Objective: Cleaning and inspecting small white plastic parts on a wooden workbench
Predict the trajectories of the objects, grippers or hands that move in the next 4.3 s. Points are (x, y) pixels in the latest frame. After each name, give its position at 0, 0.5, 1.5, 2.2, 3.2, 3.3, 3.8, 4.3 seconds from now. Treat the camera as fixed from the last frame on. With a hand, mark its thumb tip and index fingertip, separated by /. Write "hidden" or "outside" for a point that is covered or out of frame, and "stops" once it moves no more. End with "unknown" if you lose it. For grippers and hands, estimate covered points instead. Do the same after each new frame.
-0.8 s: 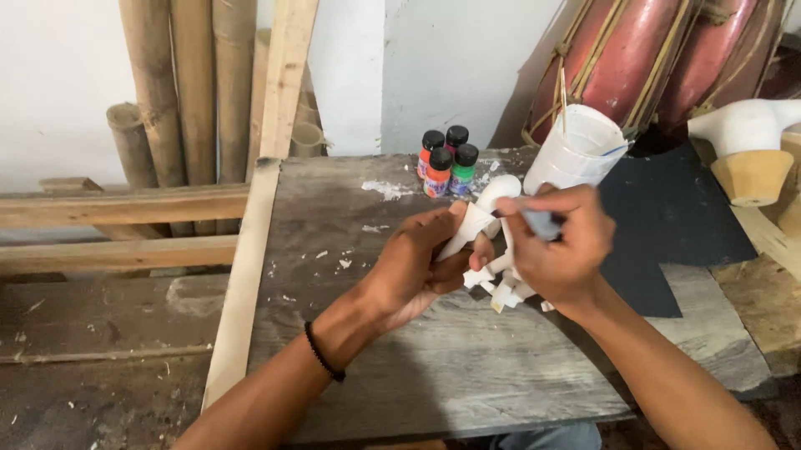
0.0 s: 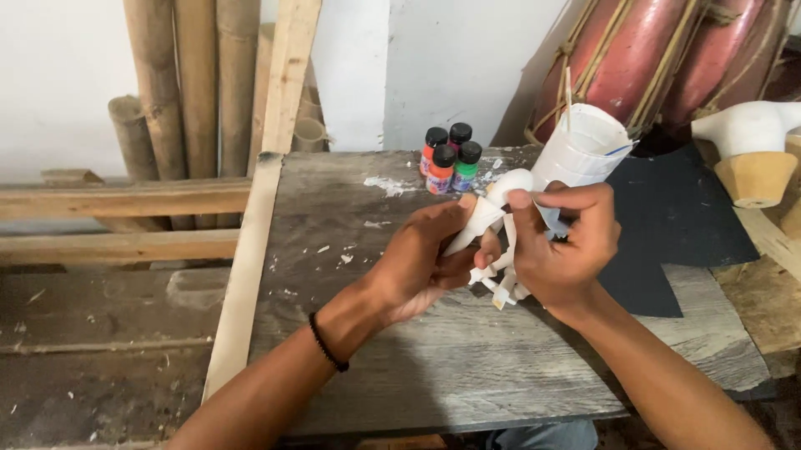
white carved piece with a rounded end: (486, 210) (475, 208) (465, 204) (469, 201) (467, 206) (464, 206) (466, 210) (483, 207)
small gray craft knife: (547, 217) (565, 192) (518, 203) (525, 200) (515, 208) (505, 211) (507, 212) (519, 203)
left hand: (471, 201)/(486, 231) (463, 193)/(490, 195) (450, 187)/(467, 206) (449, 189)/(464, 209) (448, 189)/(470, 212) (443, 191)/(468, 212) (447, 188)/(477, 209) (471, 201)/(469, 208)
right hand: (524, 187)/(546, 204) (538, 160)/(552, 176) (490, 186)/(512, 187) (497, 182)/(516, 188) (490, 190)/(511, 199) (484, 195)/(504, 202) (483, 196)/(502, 203) (491, 182)/(514, 194)

